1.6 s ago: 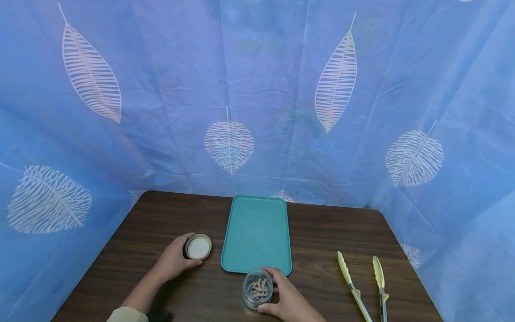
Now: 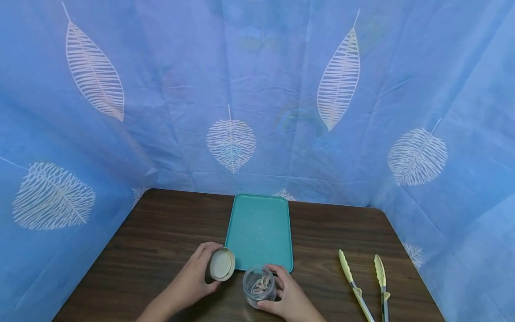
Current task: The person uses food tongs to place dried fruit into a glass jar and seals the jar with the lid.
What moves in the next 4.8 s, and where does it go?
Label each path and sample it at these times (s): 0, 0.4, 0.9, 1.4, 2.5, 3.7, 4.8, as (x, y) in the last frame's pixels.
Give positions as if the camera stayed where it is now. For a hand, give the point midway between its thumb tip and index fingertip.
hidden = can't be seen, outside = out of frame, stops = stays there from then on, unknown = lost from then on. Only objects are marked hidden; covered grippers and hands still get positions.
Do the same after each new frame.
cream round jar lid: (222, 265) (234, 277) (244, 282) (251, 284) (253, 286) (252, 288) (257, 298)
glass jar with dried fruit: (259, 286) (259, 288) (264, 292) (269, 290) (271, 290) (267, 294) (274, 299)
left hand: (229, 266) (241, 276) (253, 278) (260, 281) (261, 287) (261, 279) (267, 299)

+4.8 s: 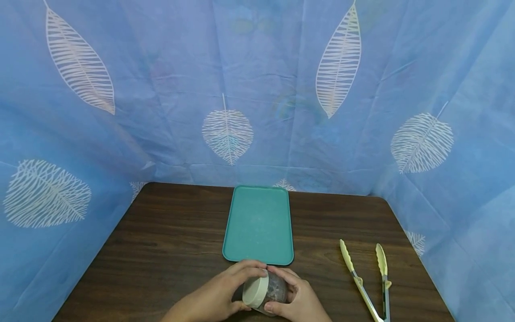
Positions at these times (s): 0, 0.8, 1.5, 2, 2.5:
cream round jar lid: (256, 291) (257, 280) (265, 273) stops
left hand: (266, 292) (265, 281) (271, 274) (274, 275) (273, 278)

